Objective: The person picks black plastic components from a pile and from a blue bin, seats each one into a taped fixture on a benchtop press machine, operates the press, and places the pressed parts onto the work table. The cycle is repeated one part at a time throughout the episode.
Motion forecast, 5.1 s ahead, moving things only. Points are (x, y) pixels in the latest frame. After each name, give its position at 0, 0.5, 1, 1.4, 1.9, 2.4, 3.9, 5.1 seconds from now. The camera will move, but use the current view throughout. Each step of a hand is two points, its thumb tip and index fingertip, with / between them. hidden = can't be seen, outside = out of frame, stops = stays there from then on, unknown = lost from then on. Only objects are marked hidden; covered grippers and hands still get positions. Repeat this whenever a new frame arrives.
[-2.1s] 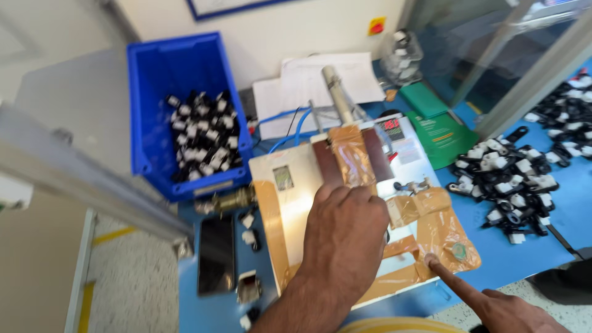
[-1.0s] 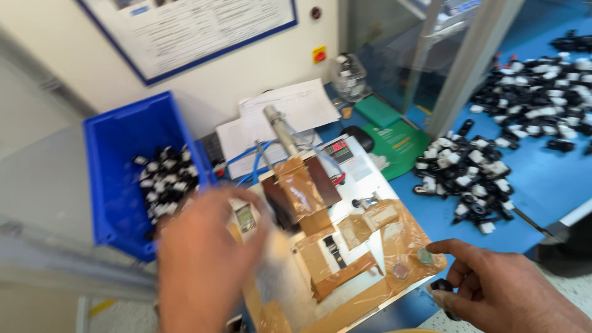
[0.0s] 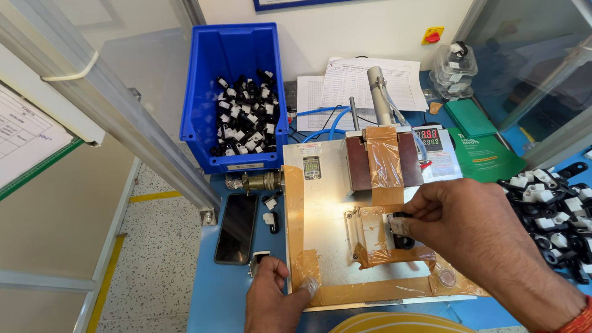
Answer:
left hand: (312, 287)/(285, 281) (310, 291)/(282, 285) (304, 299)/(278, 287) (305, 292)/(277, 284) (284, 257)/(259, 253) (308, 264)/(284, 250) (337, 250)/(315, 228) (366, 225)/(336, 209)
right hand: (402, 228)/(415, 219) (389, 228)/(400, 221) (386, 227)/(396, 219) (384, 228)/(392, 219) (408, 261)/(415, 204) (485, 305)/(488, 278) (469, 317)/(462, 316) (498, 292)/(506, 285)

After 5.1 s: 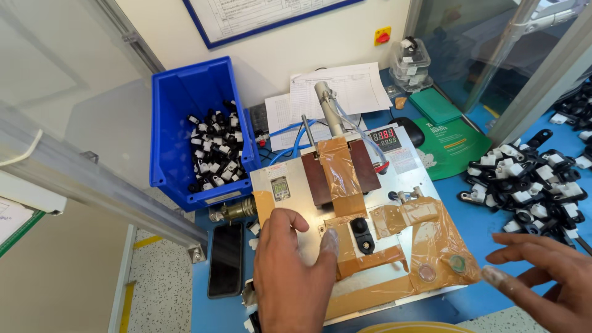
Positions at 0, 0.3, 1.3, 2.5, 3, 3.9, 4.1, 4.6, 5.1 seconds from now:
black and white plastic component: (363, 235) (363, 235) (363, 235) (363, 235) (366, 232) (273, 289) hidden hidden hidden
black and white plastic component: hidden hidden hidden (510, 327) (491, 287) (364, 240) stops
left hand: (332, 237)/(299, 227) (355, 226)/(321, 207) (361, 229)/(339, 207) (357, 247)/(341, 225) (364, 237)/(354, 227) (267, 284)/(257, 269) (213, 181)/(199, 173) (280, 227)/(260, 208) (324, 231)/(313, 206)
right hand: (491, 275)/(499, 266) (503, 272)/(513, 267) (503, 203)/(517, 199) (482, 330)/(460, 256) (507, 283)/(508, 268) (350, 229)/(359, 223) (355, 233)/(366, 225) (474, 332)/(477, 267) (493, 327)/(476, 271)

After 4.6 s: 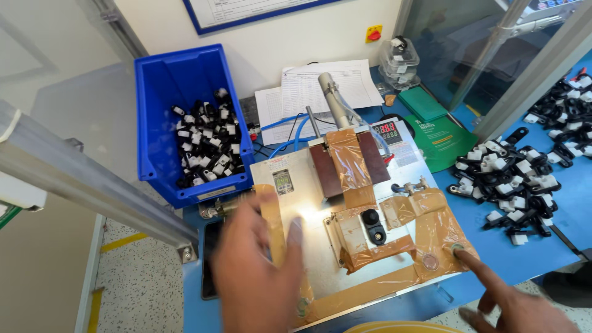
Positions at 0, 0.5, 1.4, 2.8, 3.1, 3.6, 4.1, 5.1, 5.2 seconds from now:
black and white plastic component: hidden hidden hidden hidden hidden (472, 270) (487, 257) (478, 269) (478, 269)
left hand: (298, 218)/(276, 200) (343, 222)/(329, 197) (387, 227)/(362, 209) (376, 219)/(352, 209) (377, 219)/(350, 209) (376, 219)/(349, 207) (380, 221)/(359, 207) (378, 228)/(366, 225) (377, 228)/(366, 226)
right hand: (467, 315)/(466, 255) (480, 309)/(463, 259) (471, 301)/(456, 253) (498, 217)/(501, 205) (500, 204)/(501, 191) (483, 275)/(469, 264) (490, 260)/(485, 247) (484, 264)/(487, 252) (481, 265)/(484, 251)

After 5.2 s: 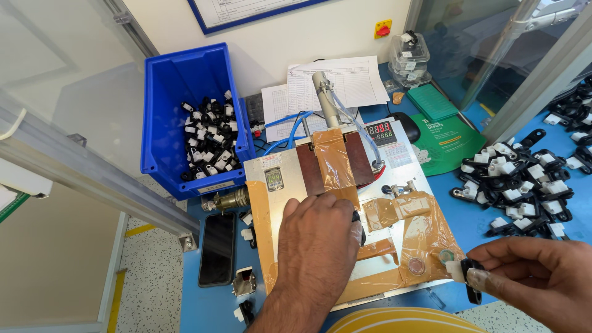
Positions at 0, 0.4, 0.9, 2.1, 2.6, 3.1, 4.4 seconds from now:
black and white plastic component: (358, 228) (331, 196) (266, 237) hidden hidden hidden hidden
black and white plastic component: (468, 277) (396, 240) (358, 232) (354, 227) stops
black and white plastic component: (500, 227) (500, 227) (500, 227) (500, 227) (500, 227) (500, 227) (487, 229)
left hand: (355, 230)/(345, 227) (322, 202)/(310, 190) (259, 236)/(252, 228) (326, 235)/(316, 206) (370, 253)/(358, 222) (374, 240)/(351, 219) (354, 219)/(335, 232)
right hand: (471, 273)/(477, 260) (400, 239)/(410, 226) (345, 221)/(354, 214) (476, 321)/(461, 270) (471, 298)/(444, 261) (470, 302)/(440, 253) (488, 238)/(504, 224)

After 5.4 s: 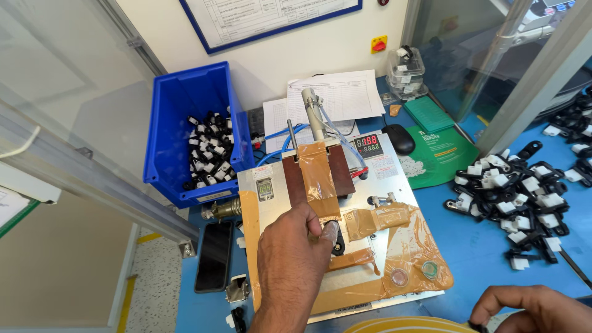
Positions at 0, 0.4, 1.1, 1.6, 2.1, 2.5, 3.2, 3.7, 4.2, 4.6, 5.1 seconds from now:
black and white plastic component: (336, 238) (336, 238) (336, 237) (298, 252) (257, 268) (221, 178) hidden hidden hidden hidden hidden
black and white plastic component: (478, 327) (463, 331) (466, 319) (429, 296) (334, 242) (336, 239) stops
left hand: (334, 231)/(314, 237) (335, 232)/(315, 235) (333, 240)/(323, 226) (332, 244)/(325, 232) (247, 266)/(238, 252) (214, 173)/(199, 165) (262, 293)/(264, 264) (290, 265)/(287, 244) (338, 259)/(331, 237) (332, 233)/(306, 229) (337, 228)/(309, 235)
right hand: outside/(477, 318) outside/(454, 297) (474, 310)/(474, 300) (435, 294)/(442, 281) (318, 234)/(332, 225) (323, 233)/(337, 224) outside/(454, 272) outside/(453, 272) (463, 327)/(447, 271) (471, 295)/(471, 264) (504, 291)/(514, 276)

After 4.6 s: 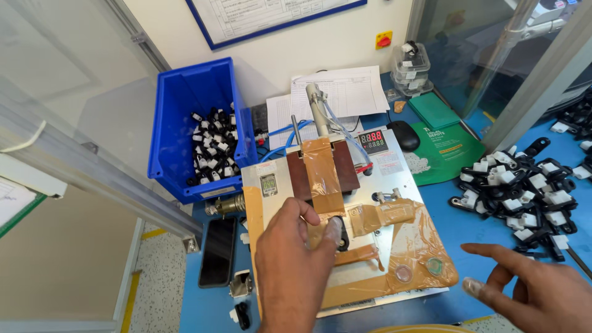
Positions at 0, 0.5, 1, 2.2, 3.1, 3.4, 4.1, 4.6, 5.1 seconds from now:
black and white plastic component: (339, 233) (339, 233) (339, 233) (339, 233) (343, 233) (308, 228) (236, 218) (157, 109) hidden
black and white plastic component: hidden hidden hidden (490, 328) (456, 293) (433, 272) (346, 237) stops
left hand: (336, 229)/(309, 224) (340, 224)/(312, 231) (341, 226)/(315, 234) (340, 241)/(327, 221) (340, 236)/(330, 233) (342, 223)/(332, 219) (229, 205)/(223, 205) (143, 100)/(142, 105) (217, 189)/(196, 178)
right hand: (475, 292)/(475, 261) (508, 288)/(519, 274) (534, 250)/(511, 235) (468, 329)/(450, 273) (467, 291)/(477, 280) (436, 269)/(448, 261) (332, 228)/(341, 221) (443, 317)/(462, 277) outside/(463, 272)

